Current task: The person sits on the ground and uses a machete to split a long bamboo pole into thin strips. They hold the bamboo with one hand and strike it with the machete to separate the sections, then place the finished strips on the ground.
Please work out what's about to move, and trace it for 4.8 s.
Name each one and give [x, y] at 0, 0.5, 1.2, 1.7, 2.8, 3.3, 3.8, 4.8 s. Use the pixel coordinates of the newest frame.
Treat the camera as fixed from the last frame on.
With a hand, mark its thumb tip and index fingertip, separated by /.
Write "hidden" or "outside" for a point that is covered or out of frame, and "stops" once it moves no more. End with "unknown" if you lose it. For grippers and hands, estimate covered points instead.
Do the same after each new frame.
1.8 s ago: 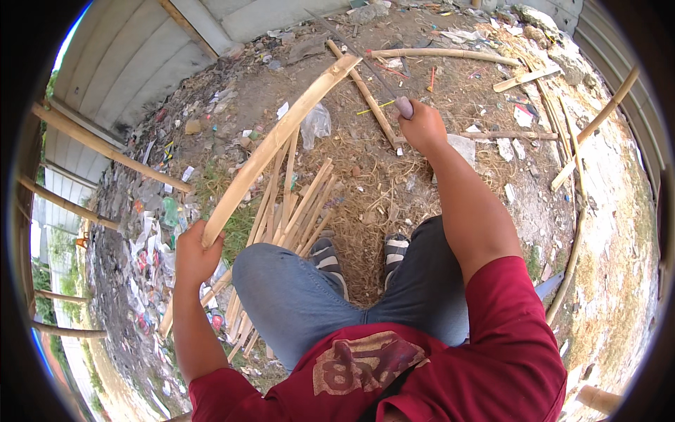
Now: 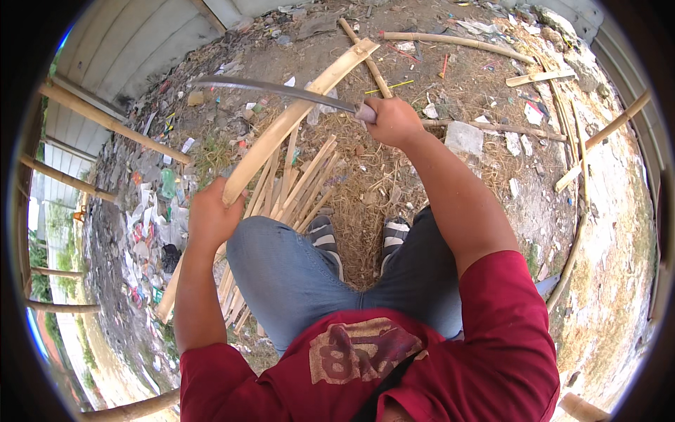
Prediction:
machete: [295, 93] [338, 55] [326, 68] [289, 99] [423, 70] [422, 81] [399, 66] [505, 136]
long flat bamboo strip: [253, 160] [247, 172] [255, 172] [245, 161] [210, 204] [228, 234] [233, 240] [233, 240]
left hand: [243, 194]/[232, 193] [232, 213]/[222, 213] [232, 209]/[220, 208] [225, 191]/[213, 179] [211, 235]/[202, 239] [236, 250]/[216, 243] [273, 297]/[251, 285] [250, 279]/[232, 270]
right hand: [366, 125]/[366, 117] [384, 107]/[390, 104] [380, 116]/[380, 108] [352, 136]/[353, 129] [416, 110]/[425, 117] [419, 116]/[428, 122] [399, 102]/[409, 109] [514, 201]/[525, 207]

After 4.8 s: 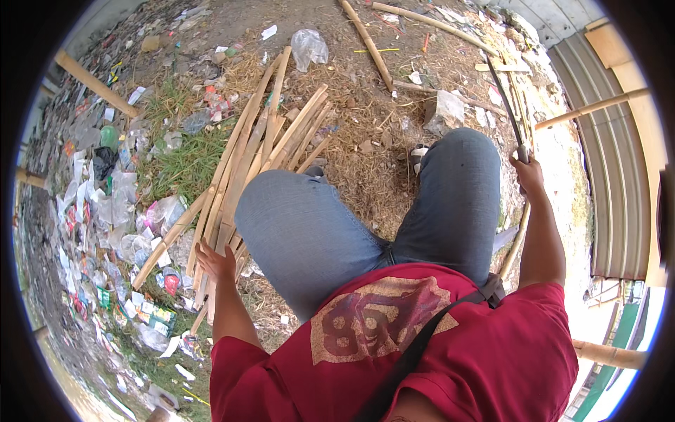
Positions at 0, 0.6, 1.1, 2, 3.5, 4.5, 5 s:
machete: [509, 111] [496, 187] [482, 173] [400, 47] [339, 34] [341, 35] [335, 30]
left hand: [226, 246]/[202, 236] [219, 211]/[211, 204] [218, 149]/[215, 147] [411, 64]/[407, 70] [335, 43]/[330, 48] [331, 40]/[330, 45] [323, 36]/[321, 41]
right hand: [512, 159]/[518, 165] [494, 214]/[500, 225] [480, 199]/[486, 207] [480, 147]/[476, 146] [407, 292]/[410, 288] [432, 271]/[435, 259] [438, 285]/[446, 277]

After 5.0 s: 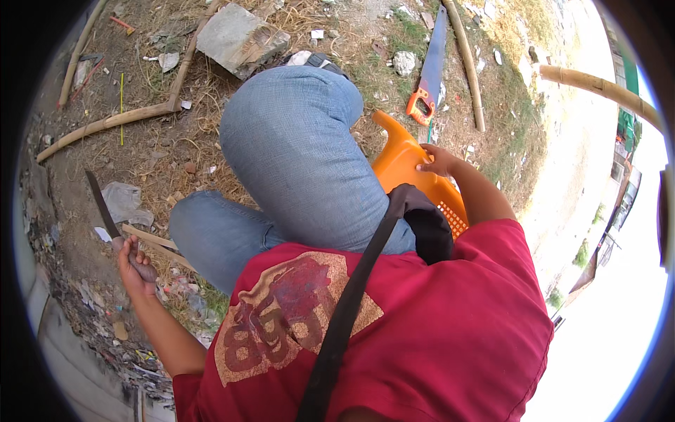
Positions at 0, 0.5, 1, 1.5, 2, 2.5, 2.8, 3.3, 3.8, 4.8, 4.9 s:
machete: [111, 224] [107, 231] [130, 233] [134, 236] [138, 256] [135, 246] [138, 247] [141, 240] [146, 237] [141, 226] [139, 224]
round bamboo pole: [468, 59] [468, 59] [468, 59] [468, 59] [468, 59] [468, 59] [468, 59] [460, 16] [463, 14] outside outside
orange plastic stool: [417, 174] [323, 186] hidden hidden hidden hidden hidden hidden hidden hidden hidden
left hand: [124, 243]/[129, 239] [127, 247]/[132, 239] [158, 236]/[161, 227] [157, 221]/[159, 211] [160, 236]/[163, 229] [162, 241]/[164, 234] [160, 243]/[162, 238] [163, 239]/[164, 232] [167, 234]/[169, 228] [169, 221]/[171, 213] [168, 221]/[171, 213]
right hand: [420, 169]/[420, 142] [508, 148]/[485, 131] [487, 127]/[486, 112] [629, 122]/[627, 98] [355, 214]/[347, 206] [439, 20]/[445, 14] [472, 82]/[481, 73] [463, 88]/[468, 78] [464, 104]/[473, 98] [472, 91]/[477, 76] [470, 85]/[475, 70]

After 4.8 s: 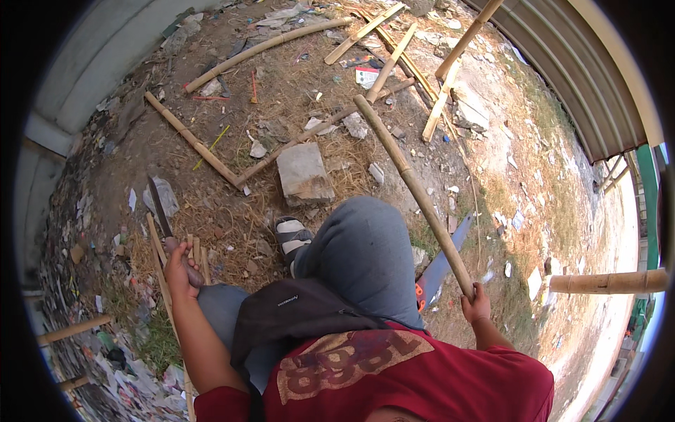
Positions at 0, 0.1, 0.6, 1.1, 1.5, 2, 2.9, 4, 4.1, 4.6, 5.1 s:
machete: [164, 226] [164, 223] [164, 224] [163, 228] [163, 226] [164, 228] [163, 228] [176, 216] [174, 217] [166, 225] [163, 230]
round bamboo pole: [416, 188] [417, 182] [459, 140] [435, 137] [455, 115] [454, 105] [393, 76] [502, 228] [496, 230] [435, 222] [501, 150]
wide split bamboo section: [440, 103] [440, 103] [440, 103] [440, 103] [440, 103] [440, 103] [440, 103] [440, 103] [440, 103] [424, 90] [421, 90]
short flat bamboo slat: [363, 34] [363, 34] [363, 34] [363, 34] [363, 34] [363, 34] [324, 46] [313, 44] stops
narrow bamboo slat: [391, 61] [391, 61] [391, 61] [393, 56] [383, 52] [375, 55] [302, 64] [290, 76] stops
long split bamboo slat: [409, 63] [409, 63] [409, 63] [409, 63] [409, 63] [390, 60] [319, 61] [297, 76] stops
thin bamboo sliver: [471, 185] [471, 185] [471, 185] [471, 185] [471, 185] [471, 185] [471, 185] [471, 185] [471, 185] [446, 171] [441, 159]
left hand: [181, 243]/[186, 241] [181, 243]/[186, 241] [181, 240]/[187, 238] [179, 244]/[183, 242] [180, 243]/[185, 242] [178, 242]/[185, 242] [179, 245]/[183, 244] [187, 229]/[191, 229] [187, 230]/[190, 230] [180, 237]/[183, 236] [176, 240]/[180, 239]
right hand: [463, 296]/[474, 284] [463, 290]/[473, 278] [469, 195]/[476, 189] [453, 211]/[462, 202] [484, 192]/[494, 180] [490, 155]/[491, 147] [443, 129]/[444, 122] [518, 301]/[528, 284] [513, 300]/[524, 282] [508, 282]/[510, 259] [547, 194]/[540, 169]

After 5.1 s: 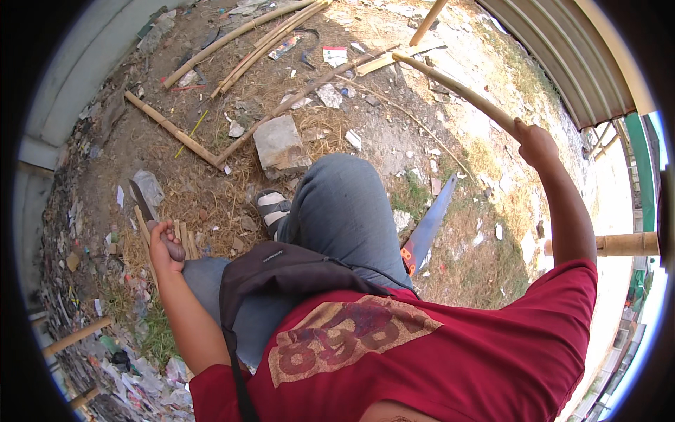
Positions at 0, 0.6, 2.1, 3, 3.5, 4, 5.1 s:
machete: [148, 215] [155, 208] [144, 228] [137, 243] [133, 247] [134, 264] [108, 222]
round bamboo pole: [464, 92] [460, 140] [316, 42] [340, 165] stops
wide split bamboo section: [392, 58] [375, 80] [370, 86] [376, 83] [385, 78] [374, 86] [288, 23]
thin bamboo sliver: [413, 118] [413, 118] [413, 118] hidden hidden hidden [237, 90]
left hand: [160, 223]/[164, 222] [166, 216]/[169, 214] [156, 242]/[159, 241] [160, 265]/[164, 265] [154, 267]/[160, 265] [155, 284]/[159, 281] [130, 227]/[138, 222]
right hand: [527, 146]/[517, 121] [573, 211]/[563, 177] [395, 130]/[394, 117] [353, 121]/[352, 119] [345, 112]/[345, 110] [353, 119]/[351, 115] [274, 22]/[273, 14]

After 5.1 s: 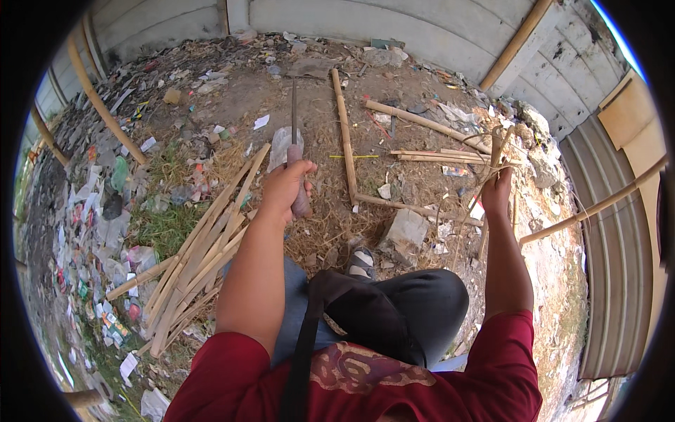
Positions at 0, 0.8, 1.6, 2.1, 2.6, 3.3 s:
machete: [294, 137] [267, 139] [283, 111] [282, 63] [353, 89] [335, 81]
wide split bamboo section: [495, 174] [449, 147] [467, 111] [419, 84] [377, 108] [404, 161]
thin bamboo sliver: [475, 200] [422, 218] [364, 284] stops
left hand: [308, 165]/[310, 168] [283, 165]/[282, 167] [293, 152]/[294, 154] [243, 119]/[284, 140] [310, 125]/[319, 162] [287, 94]/[301, 135]
right hand: [495, 170]/[498, 163] [444, 157]/[466, 140] [456, 101]/[490, 99] [415, 60]/[451, 56] [368, 91]/[404, 79] [483, 291]/[492, 289]

